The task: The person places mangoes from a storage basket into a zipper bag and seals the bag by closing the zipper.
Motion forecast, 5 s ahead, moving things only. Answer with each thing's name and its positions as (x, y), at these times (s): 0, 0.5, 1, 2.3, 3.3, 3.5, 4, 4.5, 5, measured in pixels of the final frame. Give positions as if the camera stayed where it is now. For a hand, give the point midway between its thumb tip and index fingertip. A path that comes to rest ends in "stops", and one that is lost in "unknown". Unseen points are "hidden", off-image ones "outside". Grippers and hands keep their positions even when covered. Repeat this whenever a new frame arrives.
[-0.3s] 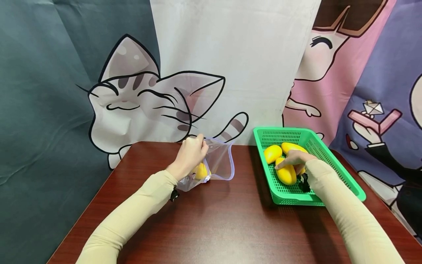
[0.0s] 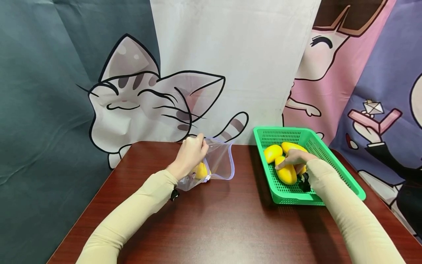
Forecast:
yellow mango: (286, 172) (284, 168) (283, 164) (275, 151) (267, 143) (264, 141) (256, 140) (248, 139) (236, 142)
right hand: (282, 168) (280, 164) (279, 158) (272, 146) (263, 138) (261, 138) (253, 138) (245, 139) (233, 143)

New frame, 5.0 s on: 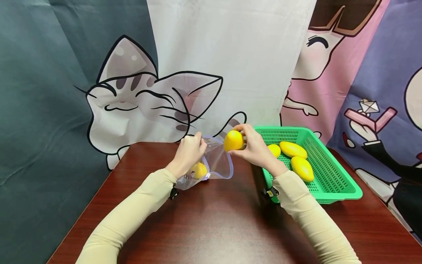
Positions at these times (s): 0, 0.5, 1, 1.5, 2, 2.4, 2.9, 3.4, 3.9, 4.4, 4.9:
yellow mango: (233, 142) (224, 147) (218, 152) (216, 155) (202, 163) stops
right hand: (231, 142) (222, 147) (218, 153) (216, 156) (217, 153) (220, 151) (230, 147) (248, 143) (264, 144) (276, 147) (287, 150)

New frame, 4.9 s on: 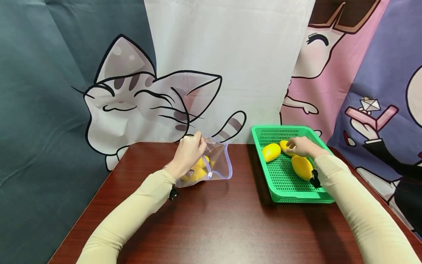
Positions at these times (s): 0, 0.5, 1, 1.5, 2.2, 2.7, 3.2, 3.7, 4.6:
yellow mango: (303, 168) (303, 168) (303, 169) (300, 171) (298, 172) (297, 172) (295, 169) (292, 163) (287, 157)
right hand: (287, 149) (297, 158) (300, 161) (298, 163) (296, 165) (295, 165) (293, 162) (290, 157) (284, 152)

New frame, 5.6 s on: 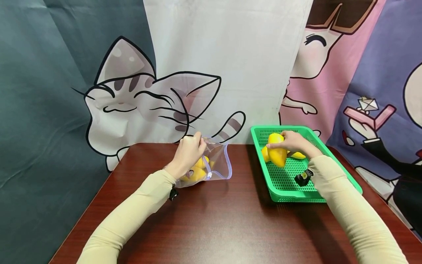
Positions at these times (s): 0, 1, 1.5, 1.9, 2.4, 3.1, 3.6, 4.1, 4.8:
yellow mango: (277, 150) (262, 144) (249, 142) (236, 142) (223, 143) (214, 150) (206, 156) (207, 163) (207, 163)
right hand: (275, 142) (259, 137) (247, 136) (232, 137) (219, 142) (212, 153) (214, 153) (219, 151) (247, 138)

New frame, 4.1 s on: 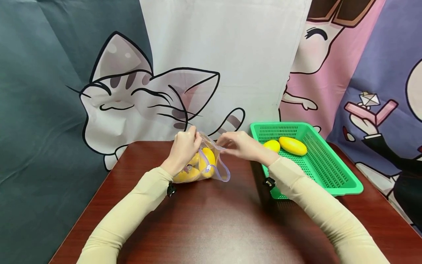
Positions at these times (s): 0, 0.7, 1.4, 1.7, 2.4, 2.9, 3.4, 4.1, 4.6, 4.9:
right hand: (219, 150) (247, 136) (267, 136) (270, 138) (272, 145) (270, 149) (271, 151) (272, 152) stops

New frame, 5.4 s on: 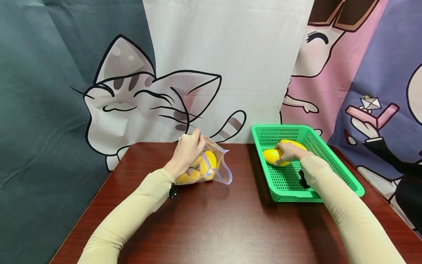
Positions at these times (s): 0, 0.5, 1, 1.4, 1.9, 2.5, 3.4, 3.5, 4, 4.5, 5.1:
yellow mango: (274, 156) (273, 154) (272, 149) (272, 145) (272, 144) (267, 138) (254, 136) (252, 135) (243, 135) (233, 137) (224, 140)
right hand: (275, 157) (275, 155) (276, 151) (276, 148) (276, 146) (268, 140) (254, 137) (253, 136) (243, 136) (232, 138) (222, 142)

